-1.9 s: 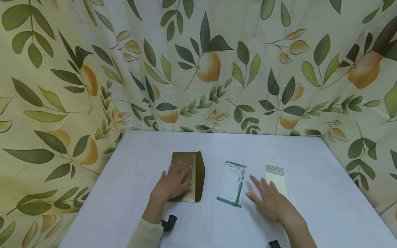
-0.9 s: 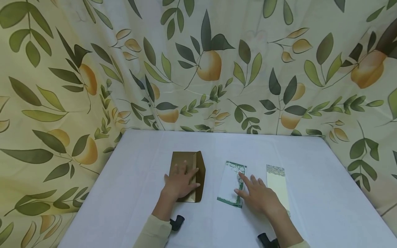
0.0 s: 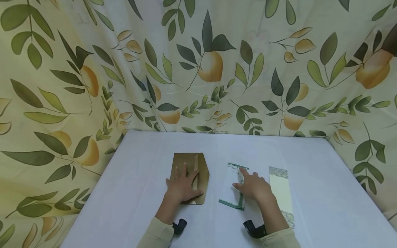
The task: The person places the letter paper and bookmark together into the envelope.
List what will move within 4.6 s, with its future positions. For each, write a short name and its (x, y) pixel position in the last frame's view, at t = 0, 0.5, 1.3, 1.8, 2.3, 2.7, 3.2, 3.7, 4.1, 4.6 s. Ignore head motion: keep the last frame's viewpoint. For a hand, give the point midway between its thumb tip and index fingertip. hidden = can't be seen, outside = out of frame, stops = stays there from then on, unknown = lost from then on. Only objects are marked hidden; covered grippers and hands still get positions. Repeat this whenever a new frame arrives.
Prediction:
white letter paper with green border: (234, 185) (234, 185) (234, 185) (233, 185) (231, 183) (232, 179) (230, 173) (223, 169) (218, 169) (211, 174)
right hand: (244, 177) (241, 178) (239, 178) (239, 177) (238, 177) (238, 173) (238, 169) (232, 167) (229, 169) (223, 175)

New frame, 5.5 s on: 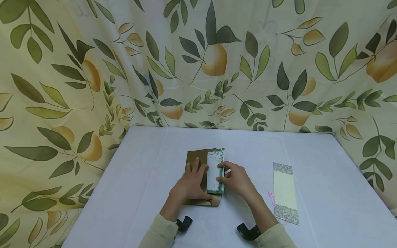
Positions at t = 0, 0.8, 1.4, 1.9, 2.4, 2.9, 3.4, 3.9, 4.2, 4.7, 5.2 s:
white letter paper with green border: (215, 172) (212, 175) (211, 177) (209, 180) hidden hidden hidden hidden hidden hidden hidden
right hand: (225, 173) (220, 176) (219, 178) (217, 180) (219, 183) (233, 178) (257, 177) (277, 181) (286, 185) (286, 190) (288, 186)

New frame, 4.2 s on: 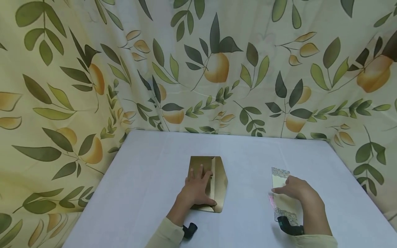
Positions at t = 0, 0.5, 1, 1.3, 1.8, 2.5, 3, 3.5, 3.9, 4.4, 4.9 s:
cream bookmark with pink tassel: (284, 198) (283, 196) (283, 195) (284, 195) (283, 196) (263, 204) (257, 204) (262, 199) (268, 190) (264, 184) (245, 180)
right hand: (285, 188) (285, 193) (287, 190) (287, 190) (289, 191) (269, 201) (263, 203) (269, 198) (276, 188) (271, 182) (253, 179)

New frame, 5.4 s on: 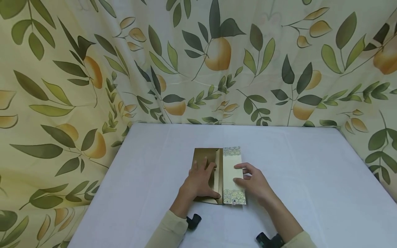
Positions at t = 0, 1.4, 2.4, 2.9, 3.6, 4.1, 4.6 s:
cream bookmark with pink tassel: (233, 175) (222, 172) (218, 173) (218, 173) (216, 174) (215, 181) (218, 185)
right hand: (241, 173) (228, 170) (223, 170) (226, 170) (223, 171) (222, 173) (228, 170)

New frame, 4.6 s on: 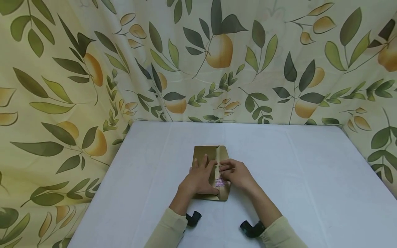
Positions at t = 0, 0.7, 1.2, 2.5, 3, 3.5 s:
left hand: (225, 176) (223, 171) (206, 166) (212, 171) (212, 171) (215, 175)
right hand: (229, 168) (244, 163) (251, 165) (223, 168) (219, 174) (225, 179)

